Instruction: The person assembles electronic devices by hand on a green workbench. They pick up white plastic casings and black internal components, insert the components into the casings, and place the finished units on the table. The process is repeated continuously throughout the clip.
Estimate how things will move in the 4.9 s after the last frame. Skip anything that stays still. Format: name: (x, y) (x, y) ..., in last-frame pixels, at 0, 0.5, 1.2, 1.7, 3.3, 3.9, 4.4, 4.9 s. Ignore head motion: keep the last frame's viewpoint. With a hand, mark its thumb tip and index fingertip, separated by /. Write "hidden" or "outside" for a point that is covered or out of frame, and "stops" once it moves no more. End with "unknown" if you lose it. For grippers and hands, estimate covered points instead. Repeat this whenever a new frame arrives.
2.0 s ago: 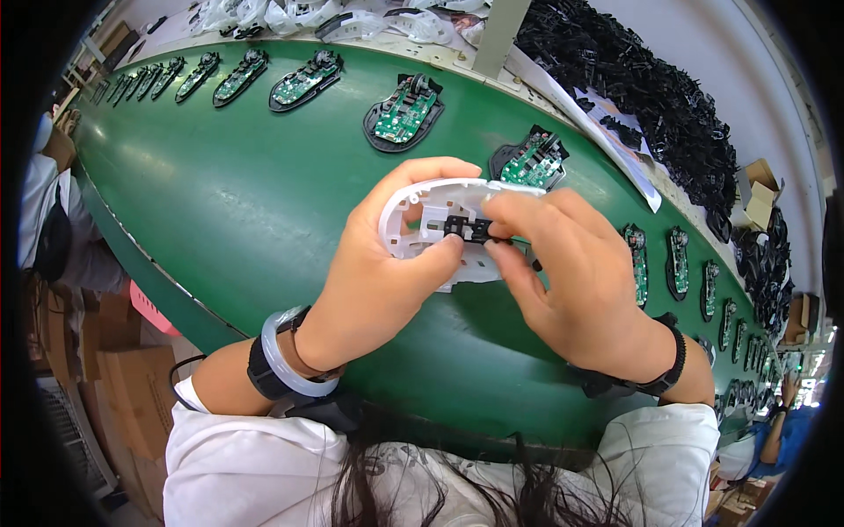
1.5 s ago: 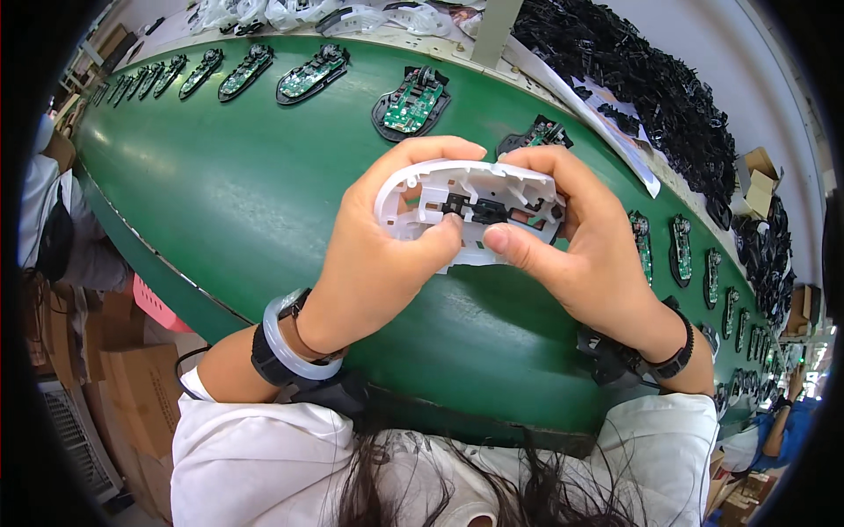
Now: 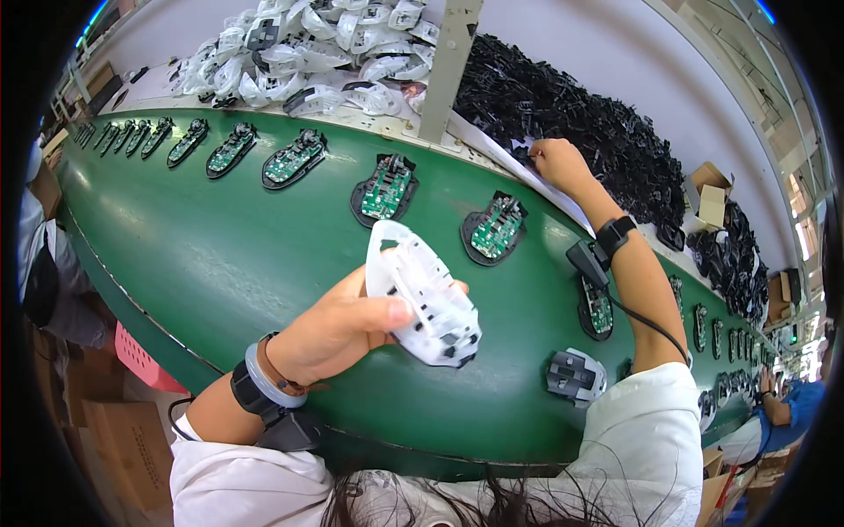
white and black mouse casing: (422, 295) (417, 292) (435, 290) (427, 283) (384, 266) (372, 269) (406, 335) (479, 416)
white and black mouse casing: hidden hidden hidden hidden (589, 149) (589, 149) (589, 149) (581, 133)
black side-button piece: hidden hidden hidden (559, 155) (415, 271) (392, 266) hidden hidden
left hand: (417, 309)/(444, 259) (402, 294)/(445, 275) (420, 297)/(431, 275) (425, 309)/(427, 258) (402, 291)/(388, 236) (382, 287)/(371, 221) (400, 362)/(413, 272) (405, 336)/(417, 265)
right hand: (543, 162)/(535, 155) (501, 150)/(489, 136) (546, 176)/(540, 160) (559, 163)/(558, 160) (448, 279)/(446, 259) (408, 290)/(413, 228) (420, 377)/(432, 286) (592, 160)/(593, 150)

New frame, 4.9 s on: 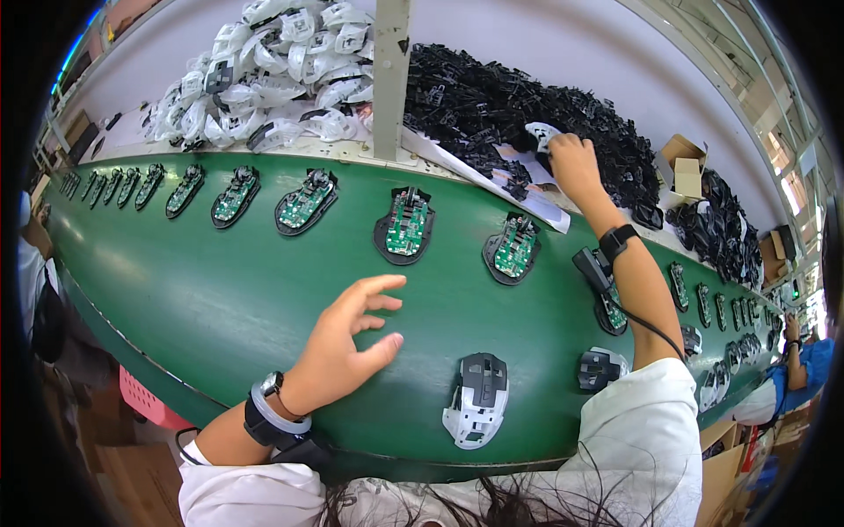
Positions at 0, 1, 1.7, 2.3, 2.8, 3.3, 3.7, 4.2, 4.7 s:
white and black mouse casing: (542, 136) (381, 288) (352, 289) (342, 301) (348, 288) (355, 295) (346, 297) (359, 298) (349, 298)
black plastic button insert: hidden hidden (452, 245) (368, 290) (356, 284) (372, 287) (354, 296) (375, 292) (365, 291)
left hand: (400, 345)/(401, 279) (381, 316)/(372, 271) (324, 268)/(382, 266) (335, 276)/(375, 270) (354, 288)/(376, 277) (359, 287)/(370, 264) (362, 305)/(367, 269) stops
right hand: (557, 159)/(556, 150) (564, 203)/(566, 194) (466, 234)/(459, 239) (365, 279)/(366, 272) (389, 295)/(372, 279) (399, 287)/(373, 268) (388, 304)/(354, 276) (406, 300)/(375, 257) (387, 294)/(362, 227)

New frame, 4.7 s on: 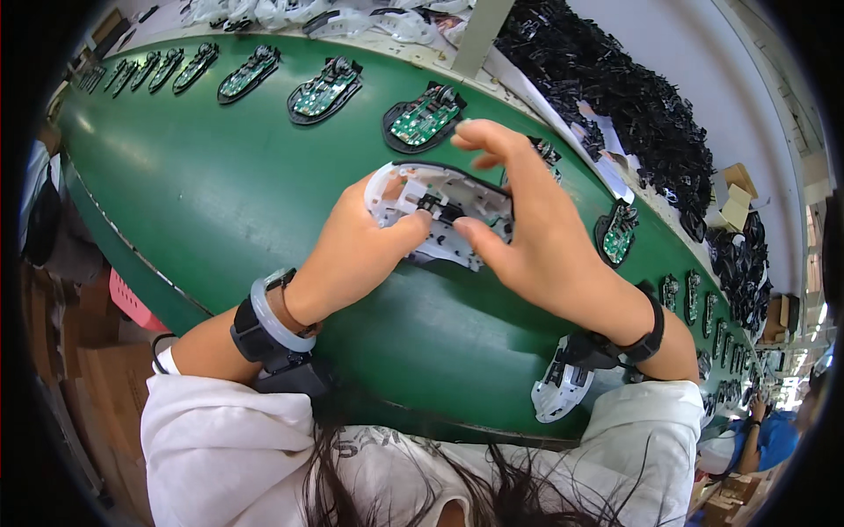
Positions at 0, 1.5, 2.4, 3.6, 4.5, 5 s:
white and black mouse casing: (439, 213) (474, 224) (517, 336) (518, 359) stops
white and black mouse casing: (406, 20) (406, 20) (406, 20) (477, 172) (447, 269) (436, 268)
black plastic button insert: hidden hidden hidden (591, 146) (473, 290) (441, 268)
left hand: (427, 217)/(442, 184) (469, 268)/(457, 179) (459, 336)/(483, 266) (490, 247)/(490, 137) (471, 338)/(475, 213) (473, 319)/(475, 210)
right hand: (466, 220)/(470, 132) (524, 222)/(500, 154) (536, 356)/(545, 304) (598, 159)/(595, 141) (502, 301)/(515, 284) (464, 295)/(470, 274)

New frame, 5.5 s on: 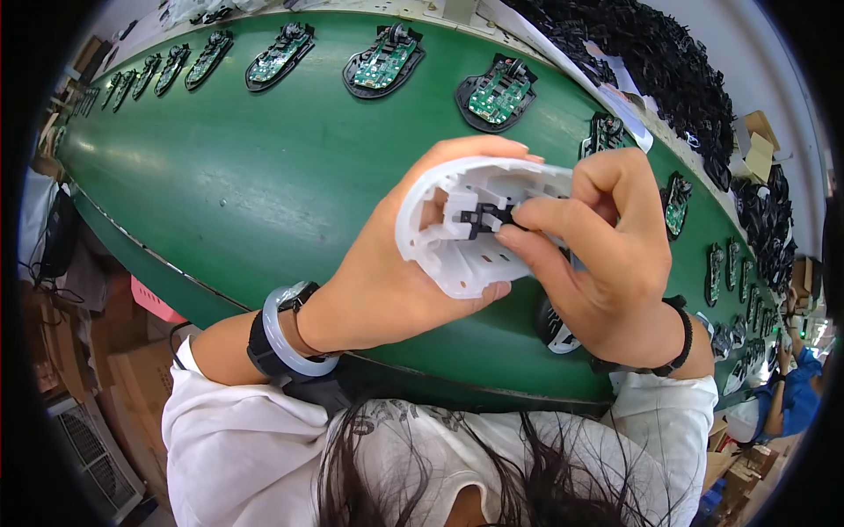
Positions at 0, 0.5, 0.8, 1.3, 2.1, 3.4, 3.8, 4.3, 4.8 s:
white and black mouse casing: (481, 224) (480, 227) (477, 202) (442, 204) (466, 204) (454, 178) (460, 190) (521, 264) (526, 267)
black plastic button insert: (489, 219) (492, 226) (482, 199) (445, 194) (453, 206) hidden hidden hidden hidden
black side-button piece: hidden hidden hidden hidden (598, 65) (444, 191) (450, 209) hidden hidden
left hand: (510, 299)/(516, 150) (507, 300)/(508, 143) (477, 261)/(482, 135) (457, 209)/(471, 169) (471, 252)/(486, 162) (468, 226)/(458, 152) (465, 229)/(428, 138) (298, 4)/outside outside
right hand: (519, 243)/(530, 213) (548, 237)/(567, 120) (523, 225)/(528, 124) (483, 237)/(456, 198) (595, 69)/(604, 56) (486, 189)/(470, 137) (476, 227)/(466, 137) (524, 306)/(527, 232) (642, 180)/(641, 160)

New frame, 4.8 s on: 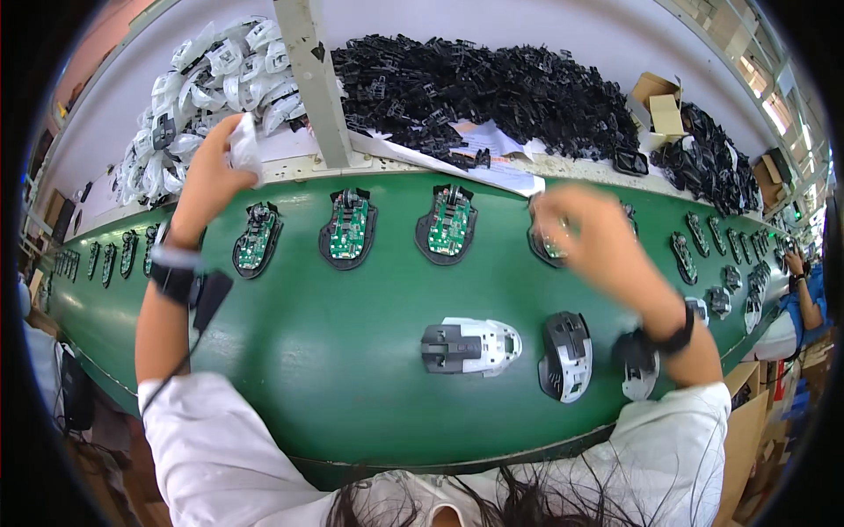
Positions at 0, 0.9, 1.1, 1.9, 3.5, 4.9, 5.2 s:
white and black mouse casing: (245, 148) (394, 382) (387, 382) (364, 372) (354, 365) (355, 370) (319, 339)
black plastic button insert: hidden (435, 375) (401, 375) (391, 363) (359, 360) (352, 377) hidden
black side-button piece: hidden hidden hidden hidden hidden (469, 158) (478, 175)
left hand: (249, 171)/(248, 120) (426, 414)/(384, 330) (424, 406)/(380, 329) (406, 410)/(362, 312) (365, 387)/(357, 306) (349, 407)/(377, 347) (339, 383)/(322, 303)
right hand: (545, 230)/(540, 212) (465, 393)/(456, 368) (442, 387)/(425, 371) (414, 373)/(412, 356) (384, 369)/(331, 320) (483, 163)/(470, 153) (480, 173)/(470, 164)

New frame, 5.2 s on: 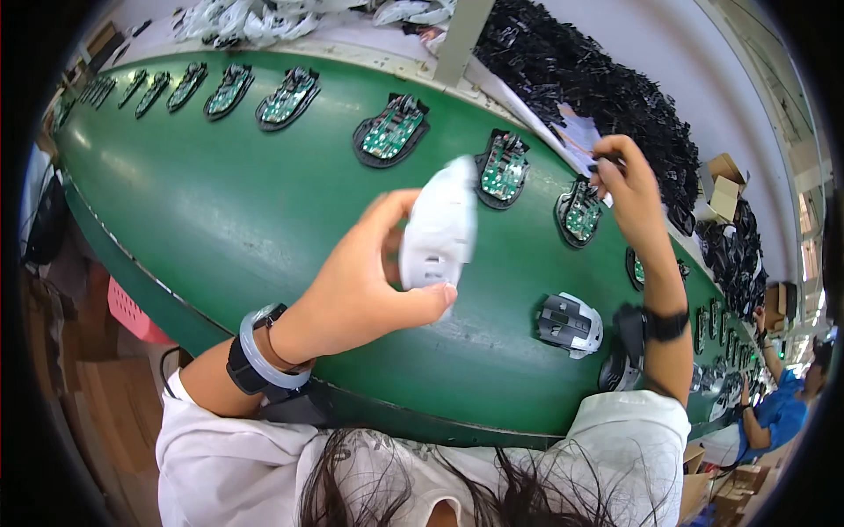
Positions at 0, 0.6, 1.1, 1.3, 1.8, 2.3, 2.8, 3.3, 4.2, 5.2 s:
white and black mouse casing: (439, 237) (449, 235) (437, 245) (437, 247) (446, 236) (490, 294) (523, 338) stops
white and black mouse casing: hidden hidden hidden hidden hidden (409, 10) (409, 10) (419, 9) (355, 242) (427, 254)
black side-button piece: (596, 163) (471, 236) (446, 263) (442, 260) (450, 257) hidden hidden hidden hidden hidden
left hand: (445, 292)/(443, 203) (447, 288)/(446, 190) (440, 264)/(436, 209) (442, 275)/(440, 213) (448, 276)/(428, 181) (462, 329)/(465, 209) (420, 68)/(433, 52) (404, 38)/(413, 27) (338, 283)/(351, 213) (404, 314)/(366, 162)
right hand: (599, 162)/(594, 151) (483, 249)/(491, 235) (461, 273)/(458, 253) (446, 266)/(456, 227) (464, 271)/(457, 209) (505, 340)/(514, 278) (549, 338)/(556, 313) (576, 338)/(580, 323) (625, 192)/(626, 183) (615, 191)/(629, 190)

